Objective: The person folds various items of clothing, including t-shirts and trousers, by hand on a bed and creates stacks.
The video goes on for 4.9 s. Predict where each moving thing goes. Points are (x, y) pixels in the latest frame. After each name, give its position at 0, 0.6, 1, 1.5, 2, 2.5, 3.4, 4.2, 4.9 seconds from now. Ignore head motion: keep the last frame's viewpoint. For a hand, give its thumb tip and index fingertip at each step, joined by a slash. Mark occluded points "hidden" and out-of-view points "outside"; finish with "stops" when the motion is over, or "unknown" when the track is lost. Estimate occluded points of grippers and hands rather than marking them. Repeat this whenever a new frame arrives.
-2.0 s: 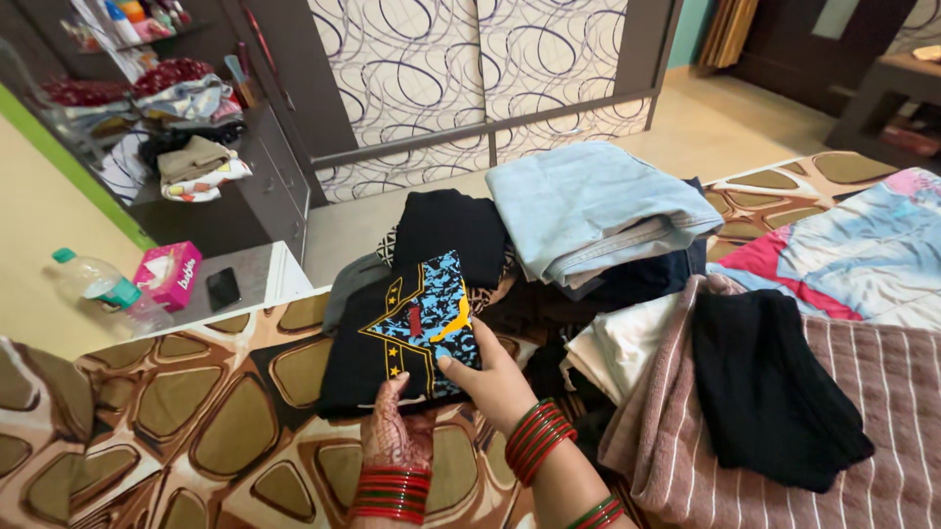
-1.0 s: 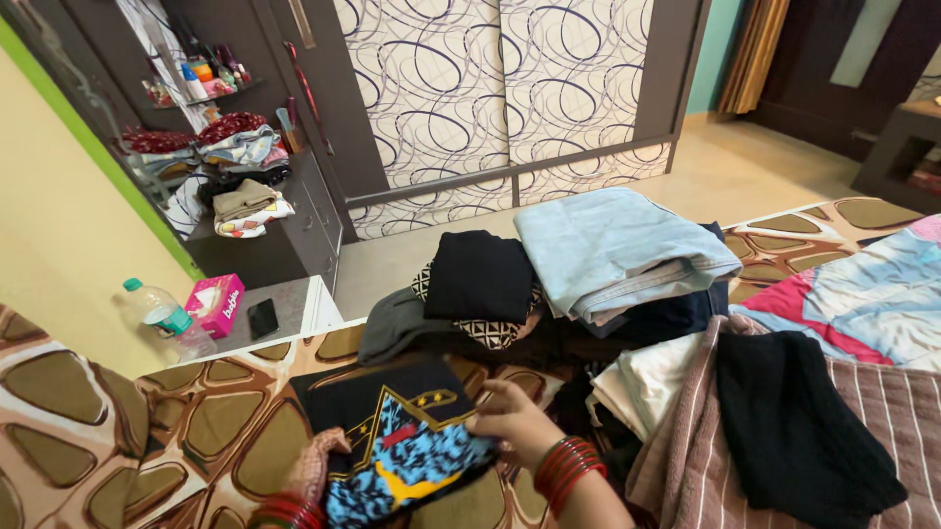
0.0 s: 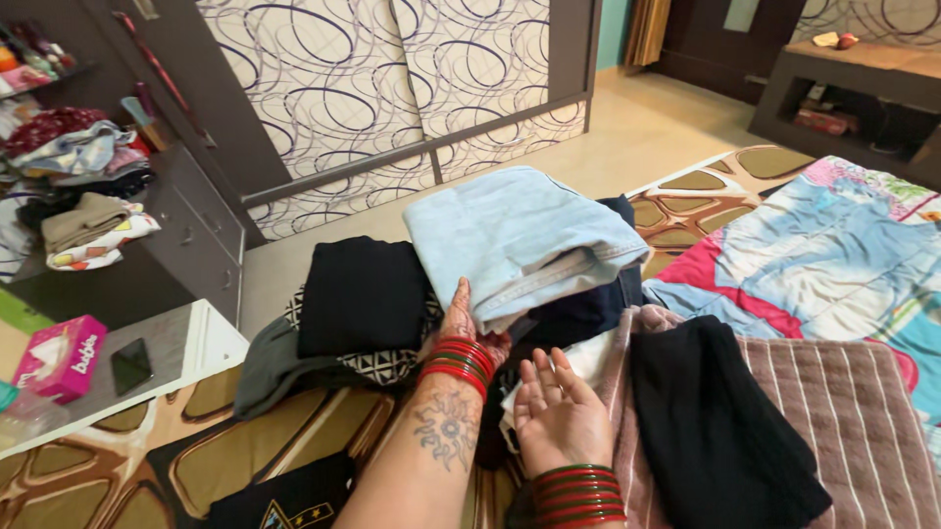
black t-shirt with blue and yellow print: (287, 507) (287, 507) (287, 507) (287, 507) outside (324, 519) outside outside outside
light blue folded jeans: (518, 242) (536, 215) (451, 260) outside outside (262, 503) stops
navy folded garment: (581, 312) (581, 312) (581, 312) (581, 312) (581, 312) (581, 312) (581, 312) (569, 272) (438, 511)
left hand: (461, 276)/(490, 297) (487, 241)/(498, 243) (273, 306)/(293, 289) outside outside outside (243, 484)/(189, 467) (564, 286)/(523, 288) (372, 428)/(376, 414)
right hand: (562, 370)/(554, 350) (558, 354)/(538, 336) (570, 334)/(523, 314) outside/(267, 468) outside/(362, 509) (347, 475)/(340, 463) (582, 342)/(581, 309) (627, 357)/(614, 336) (577, 358)/(571, 332)

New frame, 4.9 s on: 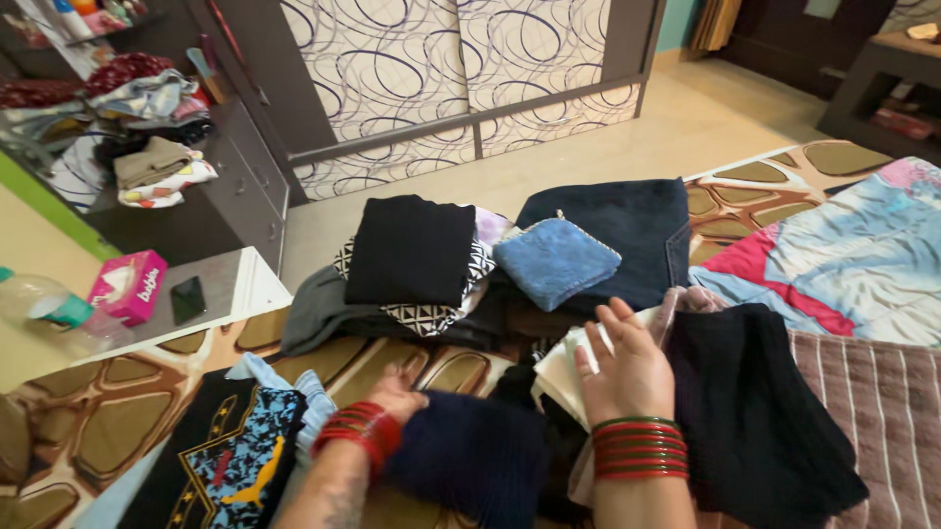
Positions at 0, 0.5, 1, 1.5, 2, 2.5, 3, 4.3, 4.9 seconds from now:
black t-shirt with blue and yellow print: (228, 456) (228, 456) (228, 456) (228, 456) (228, 456) (228, 456) (228, 456) (145, 457) outside
navy folded garment: (468, 453) (484, 475) stops
small blue cloth with striped trim: (556, 260) (547, 253) (485, 335) (454, 436) stops
dark blue folded jeans: (625, 228) (625, 228) (625, 228) (625, 228) (602, 228) (603, 228) (604, 88) outside (198, 511)
left hand: (408, 375)/(412, 364) (553, 272)/(549, 288) (428, 334)/(438, 328) (511, 289)/(502, 301) (514, 241)/(509, 268) (541, 241)/(534, 258) (539, 117)/(551, 130) (49, 494)/(97, 479) outside
right hand: (620, 320)/(614, 297) (598, 314)/(592, 294) (607, 317)/(606, 298) (619, 325)/(613, 308) (613, 322)/(605, 306) (619, 326)/(610, 311) (641, 302)/(609, 290) (479, 492)/(459, 459) (323, 515)/(346, 506)

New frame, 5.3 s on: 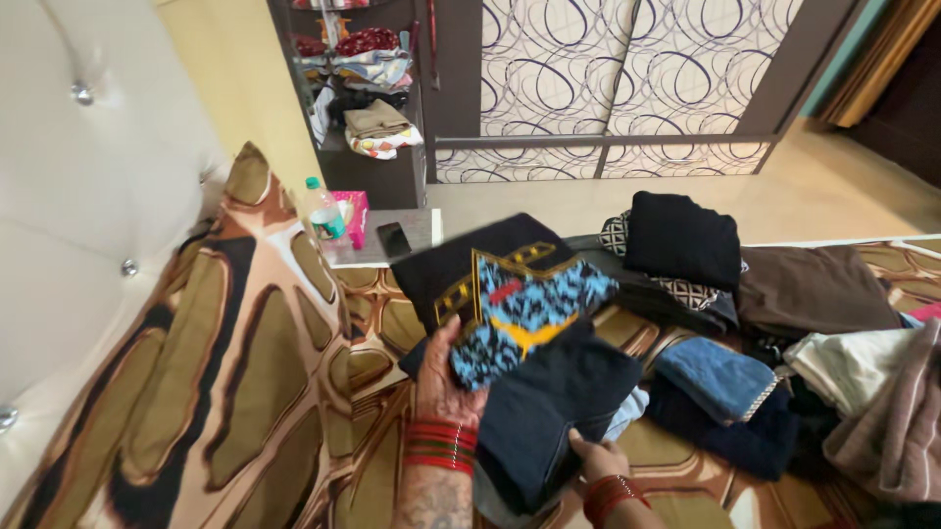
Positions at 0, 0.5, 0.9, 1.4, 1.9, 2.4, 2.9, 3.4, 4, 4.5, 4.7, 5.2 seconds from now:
black t-shirt with blue and yellow print: (500, 294) (495, 365) (444, 368) stops
dark blue folded jeans: (547, 411) (577, 421) (676, 317) stops
plain black folded garment: (682, 240) (682, 240) (682, 240) (676, 242) (714, 218) (704, 286) (685, 362) (722, 391) (722, 391) (722, 391) (722, 391) hidden
black and white geometric garment: (684, 291) (684, 291) (684, 291) (684, 291) (684, 291) (684, 291) (684, 291) (684, 291) (687, 241) (765, 233) (747, 293) (719, 385)
left hand: (452, 320)/(469, 314) (489, 381)/(430, 364) (622, 302)/(595, 278) (636, 282)/(592, 273) (668, 223)/(653, 220) (645, 299)/(618, 274) (632, 345)/(588, 317) (647, 310)/(635, 303) (687, 259)/(676, 265) (714, 219)/(720, 225) (724, 292)/(700, 283) (674, 336)/(663, 320)
right hand: (573, 432)/(582, 437) (559, 442)/(568, 440) (646, 358)/(643, 356) (763, 284)/(757, 275) (749, 267)/(748, 254) (742, 280)/(714, 264) (720, 320)/(718, 290) (761, 293)/(767, 277) (773, 290)/(772, 276) (860, 243)/(767, 241) (801, 265)/(747, 268) (756, 322)/(751, 307)

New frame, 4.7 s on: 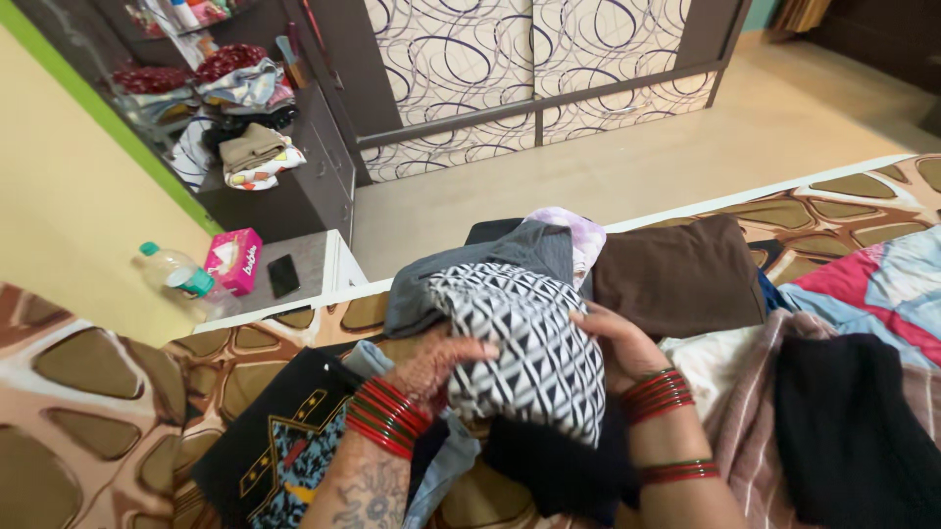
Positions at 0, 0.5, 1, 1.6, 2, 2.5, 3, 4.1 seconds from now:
black and white geometric garment: (522, 350) (562, 422) (529, 381) stops
brown folded garment: (676, 276) (676, 276) (676, 276) (691, 273) (707, 204) (697, 89) (577, 337) (592, 365)
royal blue folded garment: (770, 294) (770, 294) (770, 294) (770, 294) (770, 294) (770, 294) (770, 294) (724, 273)
left hand: (488, 357)/(493, 333) (520, 370)/(514, 348) (611, 309)/(612, 313) (633, 292)/(622, 295) (677, 197)/(677, 191) (616, 21)/(620, 27) (543, 381)/(516, 335) (690, 288)/(654, 298)
right hand: (584, 302)/(555, 299) (601, 342)/(601, 321) (662, 357)/(685, 348) (699, 326)/(693, 324) (806, 318)/(730, 266) (735, 257)/(676, 204) (671, 296)/(662, 308) (735, 327)/(737, 317)

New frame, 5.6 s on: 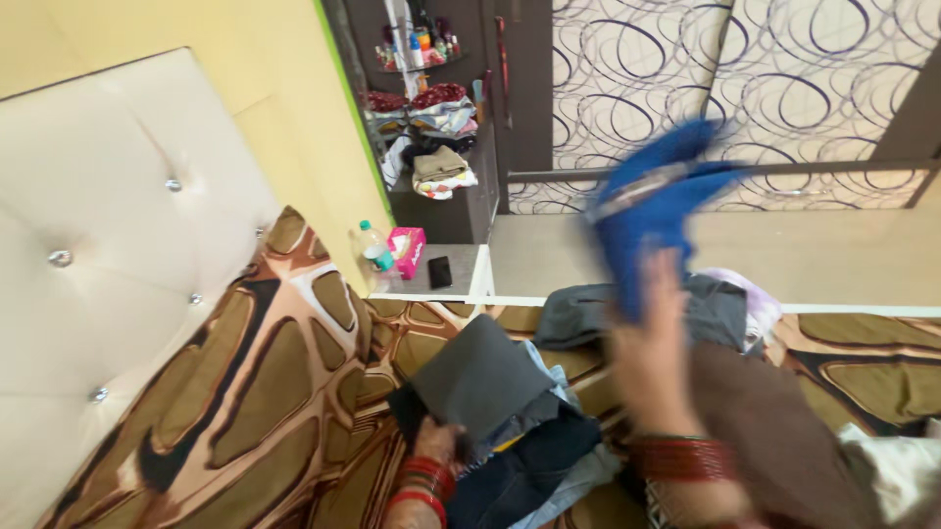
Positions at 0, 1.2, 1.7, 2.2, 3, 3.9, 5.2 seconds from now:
royal blue folded garment: (654, 206) (454, 379) stops
dark grey folded garment: (478, 379) (534, 368) stops
grey ribbed zip top: (588, 314) (662, 328) (641, 265) (736, 301) (776, 391) stops
small white folded cloth: (691, 367) (691, 367) (691, 367) (691, 367) (669, 325) (605, 326) hidden
white folded cloth: hidden hidden hidden hidden (706, 312) (706, 312) (483, 372)
left hand: (462, 421)/(451, 405) (523, 333)/(515, 314) (524, 335)/(520, 320) (565, 321)/(564, 306) (612, 336)/(613, 327) (604, 322)/(603, 317) (484, 332)/(483, 317)
right hand: (615, 306)/(648, 248) (570, 335)/(556, 313) (649, 253)/(662, 267) (812, 307)/(766, 278) (648, 345)/(650, 319) (640, 351)/(626, 341) (519, 364)/(512, 357)

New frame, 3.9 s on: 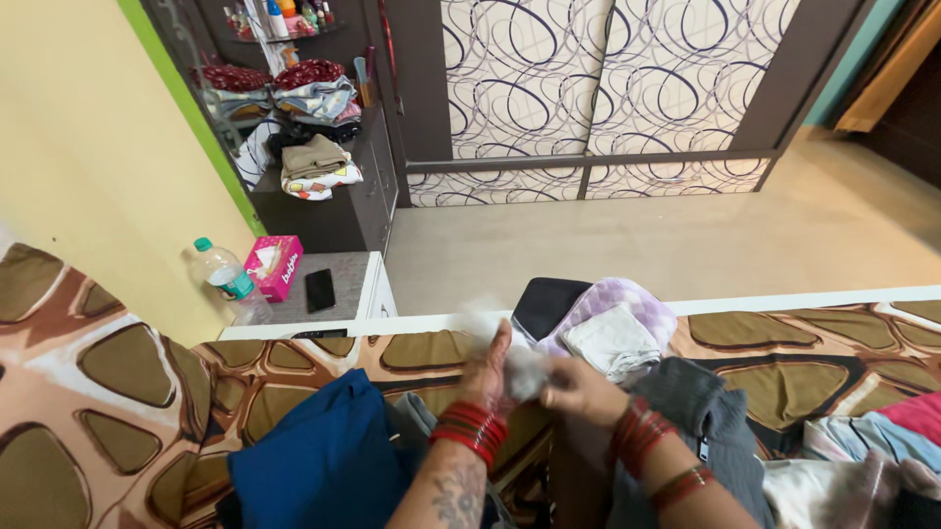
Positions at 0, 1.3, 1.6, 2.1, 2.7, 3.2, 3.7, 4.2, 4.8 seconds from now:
small white folded cloth: (512, 360) hidden hidden hidden outside outside hidden hidden hidden
white folded cloth: (612, 342) (349, 464) (348, 440) stops
lilac checked towel: (625, 304) (625, 304) (612, 338) (625, 320) (658, 430) (654, 451) stops
faded charcoal folded jeans: (548, 304) (548, 304) (548, 304) (548, 304) (548, 304) (548, 304) (592, 327) (593, 293) (346, 169)
left hand: (511, 353)/(511, 344) (351, 403)/(352, 379) (388, 392)/(391, 379) (382, 399)/(385, 386) (509, 384)/(500, 364) (520, 391)/(504, 378) (537, 356)/(537, 378) (543, 306)/(538, 308) (223, 253)/(285, 247)
right hand: (552, 399)/(535, 381) (398, 449)/(390, 435) (556, 362)/(574, 343) (610, 352)/(609, 348) (697, 491)/(676, 464) (578, 379)/(592, 339) (597, 394)/(620, 369) (610, 386)/(631, 368) (588, 337)/(582, 315)

